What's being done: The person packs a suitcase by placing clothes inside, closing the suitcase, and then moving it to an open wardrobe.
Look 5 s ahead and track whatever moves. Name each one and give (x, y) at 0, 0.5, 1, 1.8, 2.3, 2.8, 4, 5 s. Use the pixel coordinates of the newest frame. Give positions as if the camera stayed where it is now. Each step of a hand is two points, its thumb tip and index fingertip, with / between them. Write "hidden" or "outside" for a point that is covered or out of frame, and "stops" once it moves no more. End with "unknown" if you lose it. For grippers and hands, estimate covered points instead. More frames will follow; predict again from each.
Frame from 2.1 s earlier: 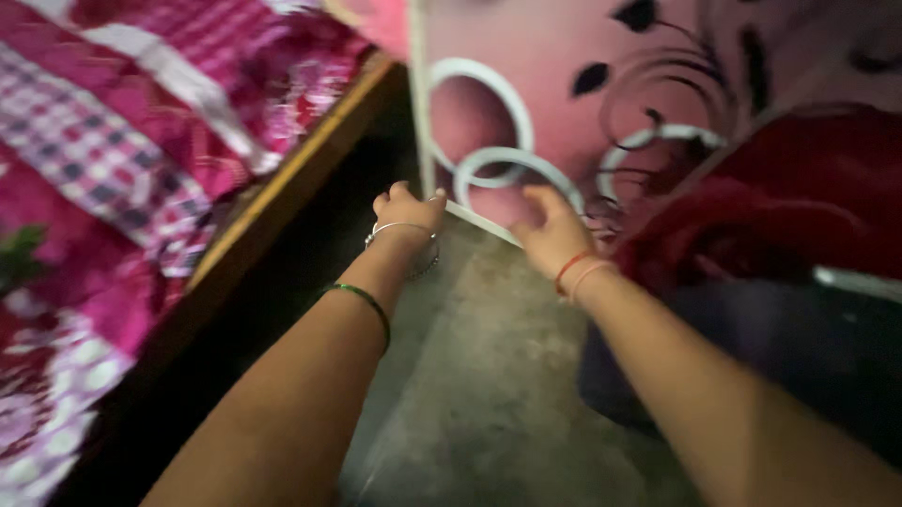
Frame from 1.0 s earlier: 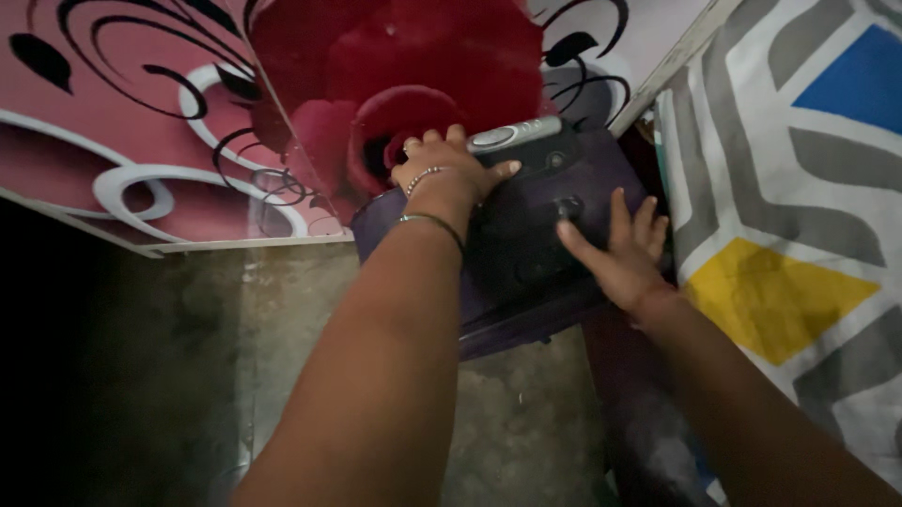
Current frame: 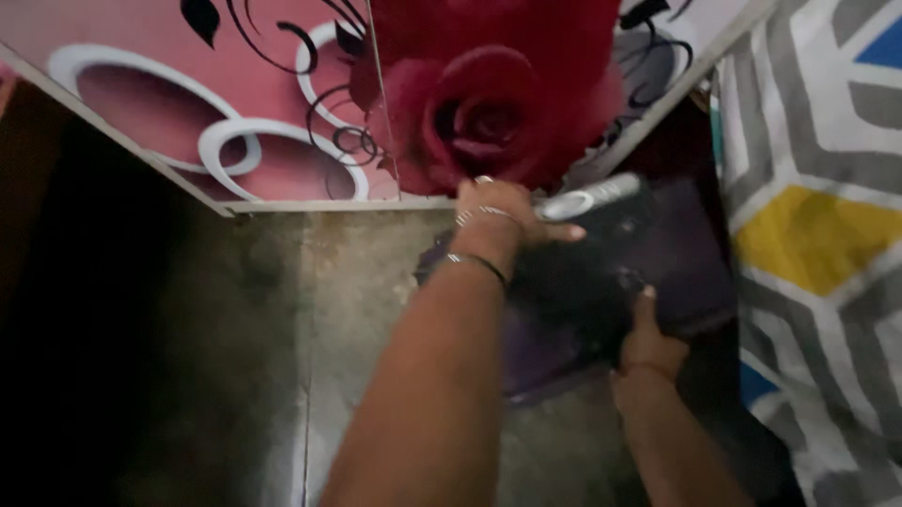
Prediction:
purple suitcase: (581, 282) (469, 325) (219, 352) outside outside outside outside outside
left hand: (580, 246)/(520, 218) (410, 313)/(374, 309) (155, 341)/(146, 376) outside outside outside outside unknown
right hand: (650, 291)/(664, 341) (553, 286)/(577, 297) (302, 264)/(327, 254) (77, 367)/(137, 331) (62, 381)/(129, 335) (72, 399)/(154, 319) (83, 403)/(175, 319) unknown

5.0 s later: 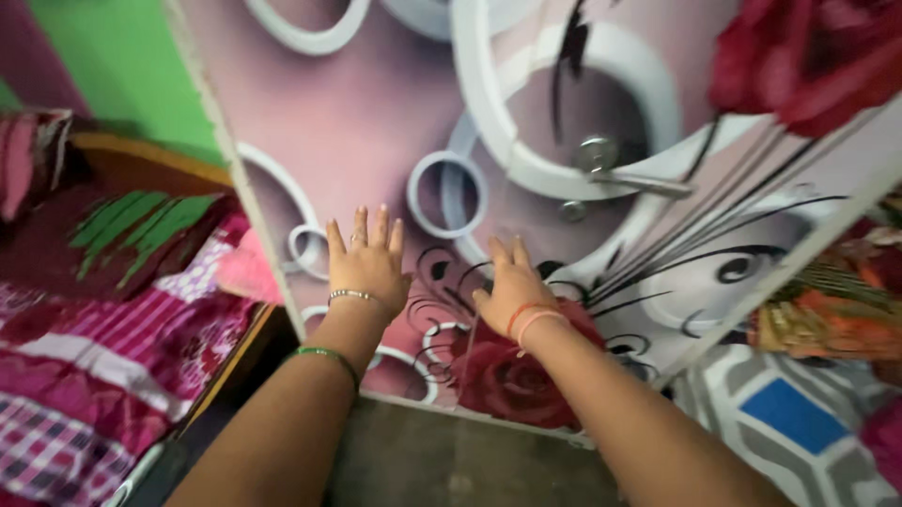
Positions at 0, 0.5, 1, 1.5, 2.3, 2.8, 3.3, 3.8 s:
wardrobe door with red roses and handle: (648, 183) (648, 183) (783, 75) (725, 93) (734, 106) (783, 120) outside outside
left hand: (411, 275)/(398, 217) (507, 176)/(539, 108) (544, 65)/outside (520, 92)/outside (534, 91)/outside (587, 52)/outside (562, 59)/outside outside
right hand: (477, 295)/(496, 234) (673, 216)/(711, 123) (587, 210)/(647, 158) (568, 186)/(612, 203) (600, 175)/(596, 210) (653, 259)/(635, 271) unknown

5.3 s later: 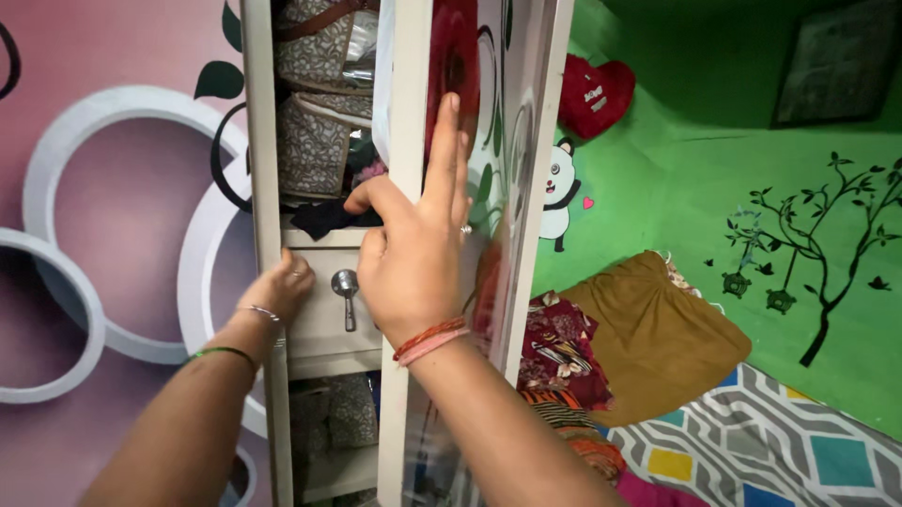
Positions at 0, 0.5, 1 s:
wardrobe door with red roses and handle: (472, 239) (474, 202) (458, 216)
pink wardrobe door with white rings: (134, 253) (117, 228) (22, 245)
left hand: (285, 312)/(305, 282) (274, 297)/(289, 277) (301, 301)/(297, 290)
right hand: (385, 229)/(362, 213) (382, 225)/(357, 208) (361, 236)/(340, 232)

